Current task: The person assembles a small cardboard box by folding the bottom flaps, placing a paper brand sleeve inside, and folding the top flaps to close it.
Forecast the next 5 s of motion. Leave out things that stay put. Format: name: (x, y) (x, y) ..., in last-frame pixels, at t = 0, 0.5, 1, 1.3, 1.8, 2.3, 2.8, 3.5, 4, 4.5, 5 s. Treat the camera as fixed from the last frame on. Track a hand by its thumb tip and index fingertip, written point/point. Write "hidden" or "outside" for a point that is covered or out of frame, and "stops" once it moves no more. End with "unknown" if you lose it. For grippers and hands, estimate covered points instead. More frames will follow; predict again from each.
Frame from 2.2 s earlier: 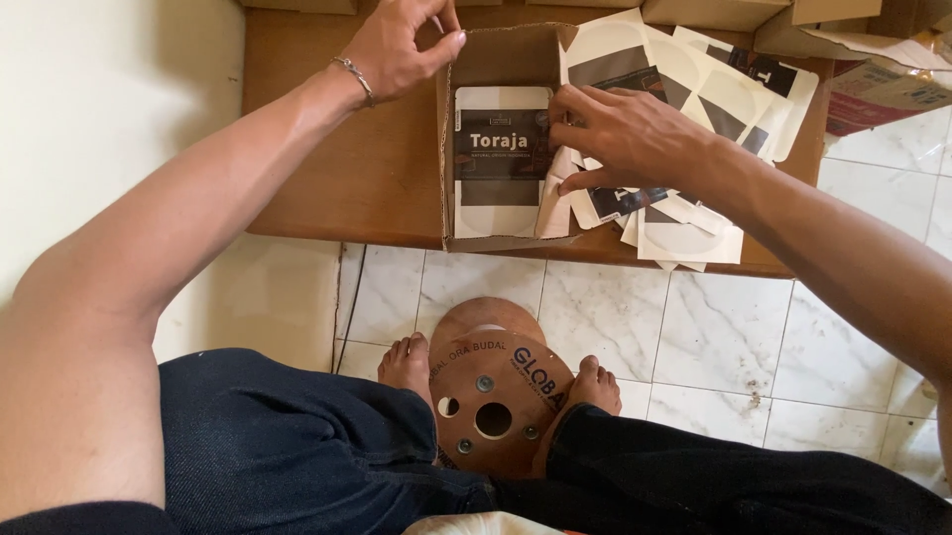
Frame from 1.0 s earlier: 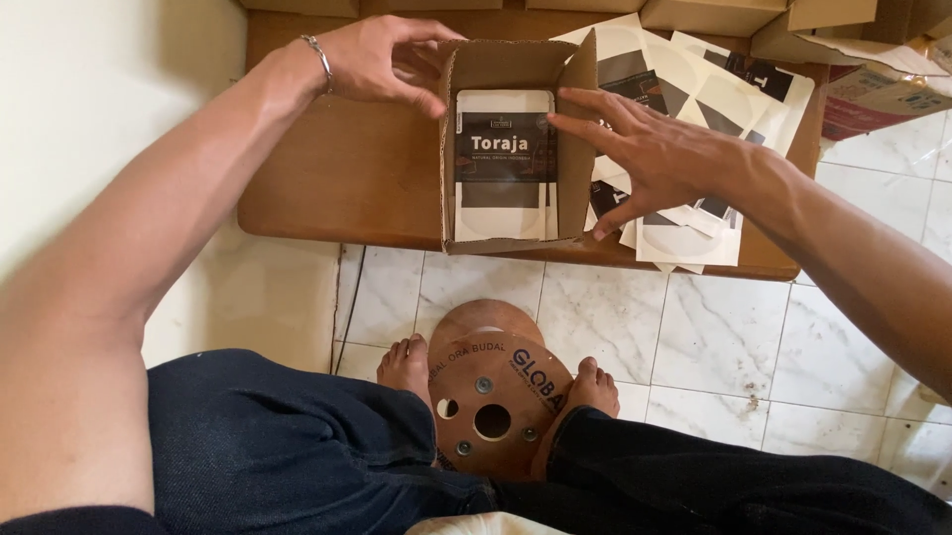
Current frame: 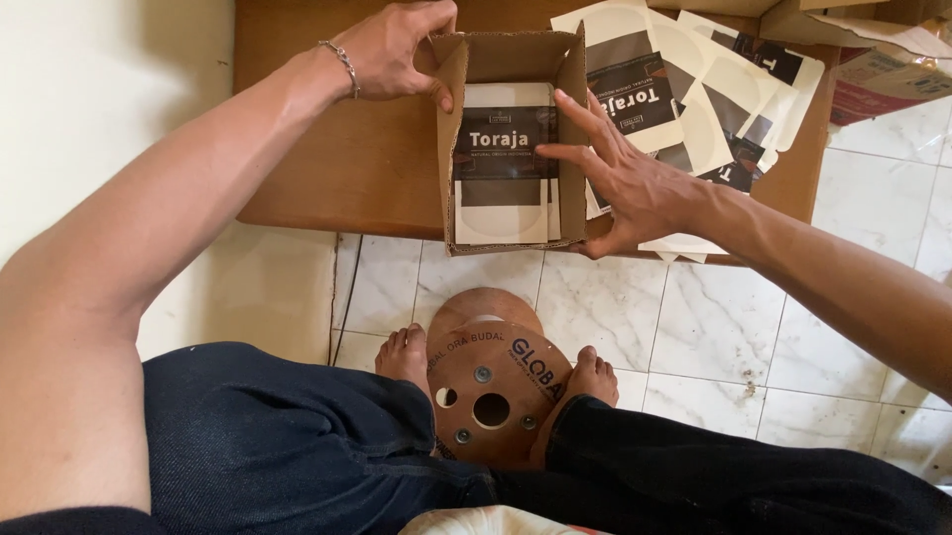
left hand: (455, 117)/(434, 47) (452, 118)/(433, 48) (451, 117)/(435, 48) (450, 118)/(434, 48) (451, 119)/(436, 48) (453, 119)/(435, 47) (451, 119)/(432, 48) (447, 117)/(434, 51) (451, 122)/(432, 48) (447, 116)/(423, 60) (449, 93)/(424, 60)
right hand: (573, 254)/(538, 152) (576, 251)/(564, 180) (580, 251)/(573, 182) (577, 253)/(568, 184) (575, 254)/(571, 184) (576, 251)/(553, 177) (577, 256)/(572, 187) (589, 257)/(584, 247) (597, 246)/(586, 245) (585, 268)/(614, 248) (570, 260)/(564, 211)

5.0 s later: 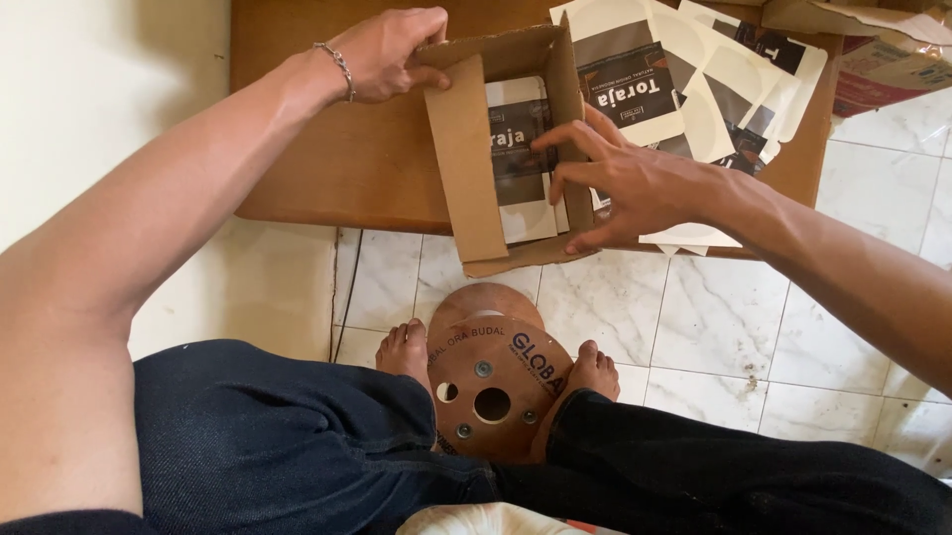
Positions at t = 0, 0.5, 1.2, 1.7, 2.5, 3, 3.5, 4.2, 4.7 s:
left hand: (447, 85)/(422, 51) (451, 84)/(426, 50) (501, 86)/(427, 6) (450, 82)/(452, 45) (444, 87)/(457, 50) (447, 89)/(454, 49) (446, 85)/(460, 34) (449, 83)/(458, 43) (448, 82)/(456, 48)
right hand: (570, 254)/(564, 204) (559, 279)/(517, 165) (556, 270)/(521, 178) (559, 256)/(521, 179) (554, 249)/(559, 207) (550, 259)/(555, 125) (562, 254)/(568, 165) (551, 257)/(558, 167) (551, 256)/(558, 171)

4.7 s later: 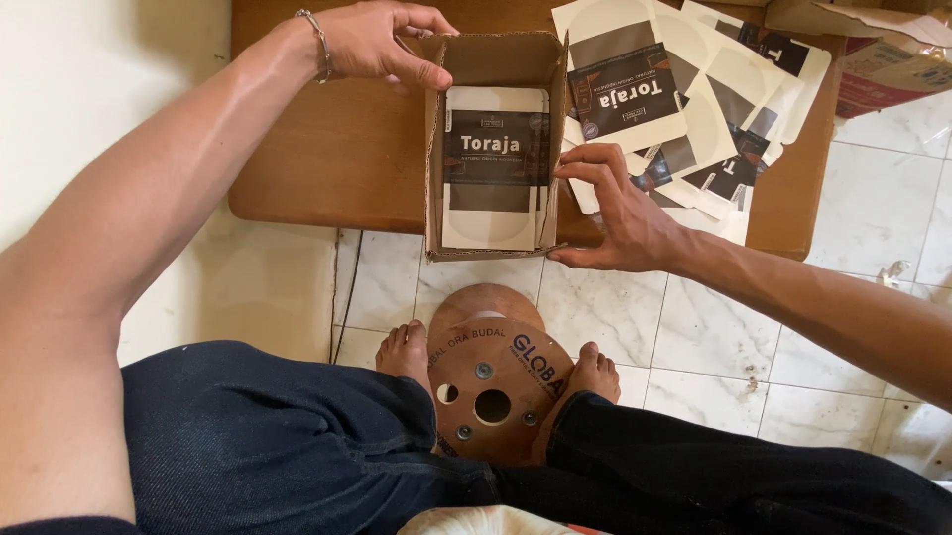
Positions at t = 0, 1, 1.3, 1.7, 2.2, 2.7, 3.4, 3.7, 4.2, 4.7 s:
small brown cardboard box: (495, 146) (494, 142) (494, 144) (492, 144) (493, 146) (492, 147) (490, 155) (493, 158) (491, 164) (490, 169)
left hand: (448, 83)/(456, 48) (456, 92)/(483, 48) (447, 91)/(468, 72) (451, 91)/(472, 72) (452, 91)/(469, 79) (453, 94)/(463, 87) (457, 98)/(478, 71) (464, 101)/(468, 88) (467, 103)/(477, 91) (469, 111)/(499, 76)
right hand: (550, 257)/(558, 172) (549, 255)/(535, 171) (547, 249)/(532, 174) (548, 245)/(529, 181) (546, 246)/(527, 186) (547, 243)/(526, 191) (536, 264)/(514, 156) (539, 263)/(555, 159) (531, 267)/(540, 140) (531, 272)/(555, 124)

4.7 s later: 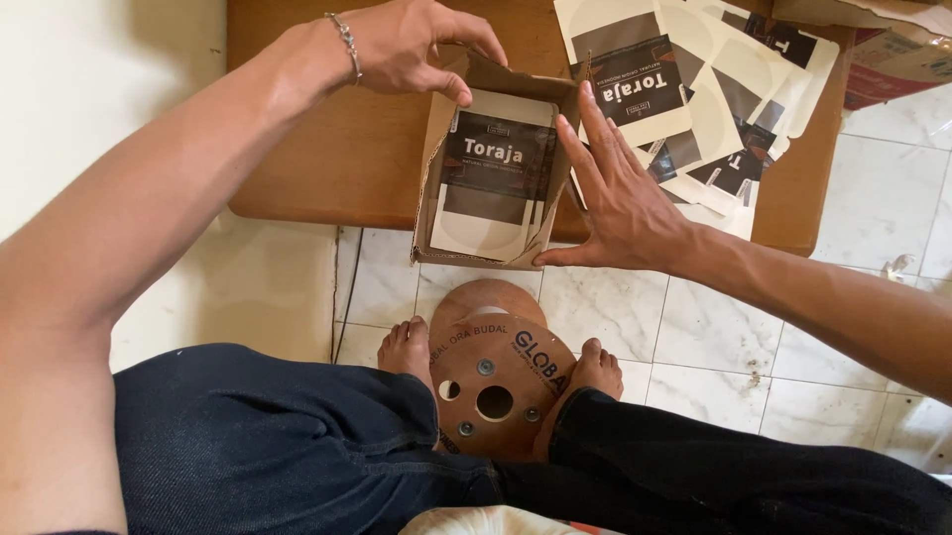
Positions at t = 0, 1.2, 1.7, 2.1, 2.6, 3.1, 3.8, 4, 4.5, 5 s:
small brown cardboard box: (492, 165) (487, 168) (483, 172) (478, 173) (476, 176) (475, 176) (473, 178) (471, 174) (469, 177) (466, 179)
left hand: (471, 105)/(502, 69) (486, 125)/(461, 58) (476, 122)/(487, 75) (464, 119)/(485, 83) (437, 127)/(476, 85) (436, 137)/(453, 90) (437, 161)/(432, 103) (434, 154)/(438, 118) (418, 210)/(435, 122) (455, 217)/(454, 120)
right hand: (534, 269)/(559, 119) (532, 259)/(541, 199) (527, 266)/(547, 126) (522, 272)/(537, 129) (521, 272)/(531, 136) (525, 267)/(497, 205) (500, 278)/(482, 262) (511, 272)/(490, 264) (509, 266)/(520, 253) (507, 279)/(483, 251)

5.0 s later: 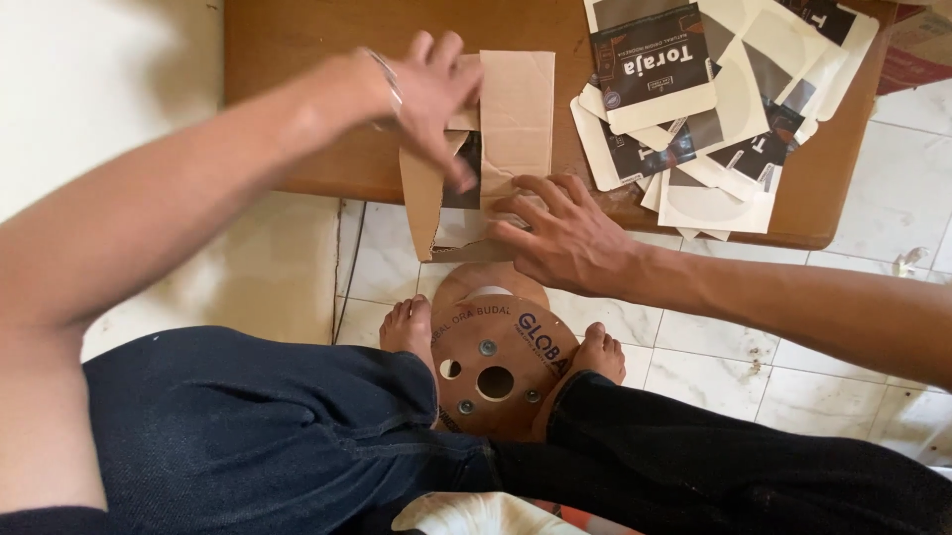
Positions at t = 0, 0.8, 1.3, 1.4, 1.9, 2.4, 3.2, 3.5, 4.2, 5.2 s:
small brown cardboard box: (478, 155) (482, 158) (487, 138) (490, 109) (494, 80) (493, 82) (506, 78) (506, 70) (510, 63) (512, 64)
left hand: (466, 195)/(468, 91) (443, 200)/(461, 116) (476, 160)/(467, 88) (489, 152)/(470, 48) (505, 189)/(494, 95) (487, 110)/(481, 25) (491, 78)/(430, 10) (491, 72)/(436, 2) (495, 61)/outside (540, 83)/outside
right hand: (516, 261)/(492, 231) (512, 234)/(496, 185) (529, 247)/(508, 175) (529, 219)/(515, 144) (534, 204)/(523, 121) (537, 195)/(518, 126) (508, 168)/(530, 43) (507, 151)/(530, 38) (506, 147)/(529, 35) (530, 92)/outside

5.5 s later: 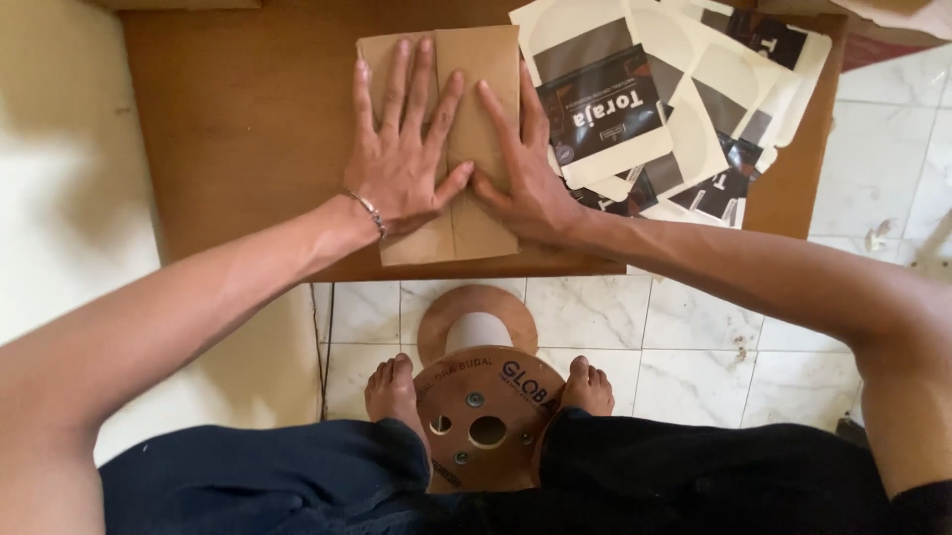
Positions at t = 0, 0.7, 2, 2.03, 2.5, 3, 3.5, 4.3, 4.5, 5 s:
small brown cardboard box: (443, 144) (441, 159) (472, 142) (472, 142) (482, 142) (482, 137) (484, 151) (483, 163) (472, 133) (494, 144)
left hand: (480, 163)/(463, 69) (453, 131)/(418, 38) (436, 144)/(443, 119) (436, 145)/(443, 118) (449, 139)/(382, 130) (446, 152)/(442, 146) (465, 185)/(461, 190) (392, 110)/(407, 133) (379, 82)/(379, 113) (403, 170)/(338, 130)
right hand: (470, 173)/(481, 86) (469, 181)/(497, 101) (520, 174)/(554, 87) (523, 169)/(550, 93) (532, 146)/(525, 148) (547, 124)/(525, 168) (527, 151)/(507, 195) (540, 149)/(531, 172) (577, 117)/(556, 117) (622, 114)/(604, 91)

